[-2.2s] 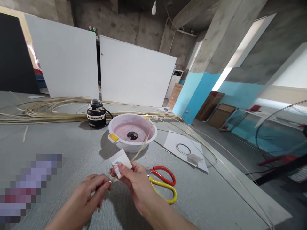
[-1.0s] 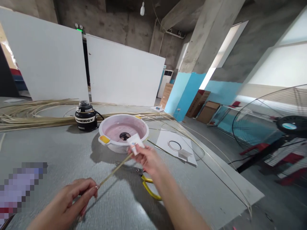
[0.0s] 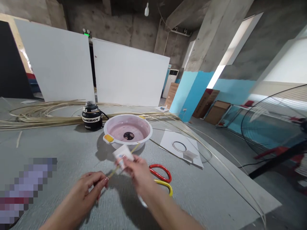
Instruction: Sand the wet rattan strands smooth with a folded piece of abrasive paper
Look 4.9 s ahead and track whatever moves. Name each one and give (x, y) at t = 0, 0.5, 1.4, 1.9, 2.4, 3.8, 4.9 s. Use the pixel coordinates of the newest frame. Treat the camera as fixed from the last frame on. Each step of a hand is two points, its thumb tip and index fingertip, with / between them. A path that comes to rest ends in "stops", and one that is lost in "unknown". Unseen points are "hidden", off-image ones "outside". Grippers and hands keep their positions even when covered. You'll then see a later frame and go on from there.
folded white abrasive paper: (123, 156) (135, 146) (115, 163) (126, 152) (141, 141) (142, 143) (124, 157)
single thin rattan strand: (114, 171) (119, 167) (129, 157) (116, 156) (122, 165) (120, 159) (116, 169)
left hand: (108, 178)/(106, 190) (107, 179)/(104, 193) (109, 180)/(106, 195) (103, 172)/(103, 184) (106, 179)/(103, 192) (104, 175)/(104, 188) (107, 179)/(105, 193)
right hand: (123, 156)/(122, 157) (128, 152)/(127, 151) (116, 162)/(114, 165) (128, 151)/(124, 153) (141, 142)/(141, 142) (138, 143)/(139, 142) (122, 157)/(123, 156)

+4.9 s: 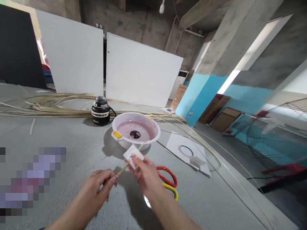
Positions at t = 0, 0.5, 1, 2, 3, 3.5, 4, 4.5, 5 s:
folded white abrasive paper: (133, 156) (146, 147) (123, 162) (156, 141) (137, 147) (147, 145) (123, 162) (164, 142) (135, 154)
single thin rattan strand: (125, 167) (128, 164) (136, 159) (133, 162) (120, 146) (131, 165) (134, 153) (125, 153) (124, 170)
left hand: (116, 176)/(113, 189) (116, 175)/(113, 187) (117, 178)/(113, 191) (115, 178)/(112, 191) (106, 166)/(106, 178) (113, 178)/(109, 192) (116, 174)/(113, 187) (112, 170)/(110, 182) (117, 174)/(120, 179)
right hand: (132, 156)/(132, 155) (146, 147)/(145, 147) (123, 163)/(124, 161) (153, 141)/(154, 141) (138, 147)/(138, 149) (145, 145)/(145, 145) (121, 166)/(118, 166) (159, 141)/(160, 142) (133, 155)/(132, 154)

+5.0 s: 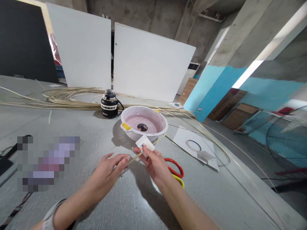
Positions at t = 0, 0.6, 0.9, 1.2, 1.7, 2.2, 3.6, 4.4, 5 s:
folded white abrasive paper: (145, 144) (137, 151) (168, 138) (192, 136) (135, 153) (190, 136) (157, 140) (147, 145) (151, 142)
single thin rattan strand: (134, 158) (149, 148) (146, 154) (137, 136) (149, 143) (134, 134) (139, 158) (142, 136) (137, 157)
left hand: (128, 161)/(130, 166) (130, 163)/(126, 176) (127, 168)/(126, 178) (121, 155)/(121, 164) (129, 164)/(125, 179) (114, 155)/(112, 166) (125, 167)/(122, 180) (123, 154)/(119, 169) (129, 165)/(128, 178)
right hand: (143, 145)/(141, 145) (136, 153)/(133, 152) (165, 138)/(166, 136) (187, 135)/(187, 133) (135, 153)/(133, 154) (187, 135)/(188, 134) (153, 141)/(152, 141) (148, 144)/(143, 144) (147, 144)/(143, 144)

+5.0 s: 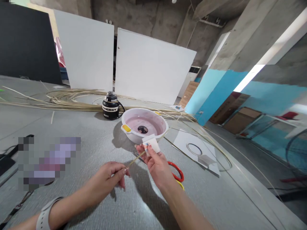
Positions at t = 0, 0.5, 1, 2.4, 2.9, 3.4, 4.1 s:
folded white abrasive paper: (151, 144) (157, 142) (162, 141) (200, 144) (151, 161) (166, 141) (125, 169)
single thin rattan strand: (136, 159) (138, 163) (140, 163) (117, 165) (132, 161) (138, 166) (122, 157)
left hand: (128, 167)/(127, 180) (126, 172)/(125, 185) (126, 177)/(123, 192) (93, 186)/(91, 201) (122, 170)/(125, 181) (111, 187)/(110, 203) (103, 182)/(99, 202)
right hand: (147, 146)/(143, 146) (153, 141)/(150, 142) (157, 142)/(157, 141) (199, 144)/(197, 141) (152, 156)/(149, 157) (163, 139)/(162, 139) (122, 169)/(117, 172)

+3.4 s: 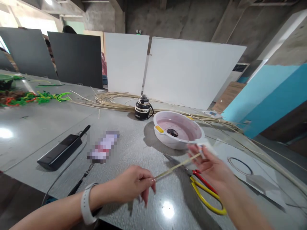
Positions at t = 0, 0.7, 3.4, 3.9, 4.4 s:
folded white abrasive paper: (206, 149) (167, 166) hidden (187, 161) (210, 147)
single thin rattan strand: (177, 167) (162, 155) hidden (184, 154) (178, 172)
left hand: (154, 179)/(154, 192) (146, 173)/(143, 188) unknown
right hand: (203, 146)/(202, 146) (166, 166)/(158, 167) unknown

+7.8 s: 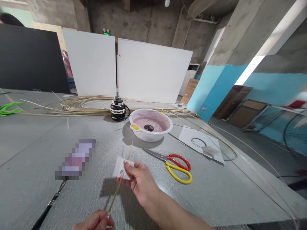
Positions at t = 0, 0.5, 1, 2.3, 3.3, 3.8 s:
folded white abrasive paper: (123, 169) (175, 122) (169, 82) (154, 150) (143, 137) (178, 130)
single thin rattan strand: (120, 182) (146, 166) (158, 143) (127, 111) (163, 133) (135, 145)
right hand: (126, 158)/(126, 161) (176, 123)/(177, 121) (167, 79)/(170, 77) (161, 138)/(160, 140) (141, 138)/(140, 138) (174, 130)/(175, 129)

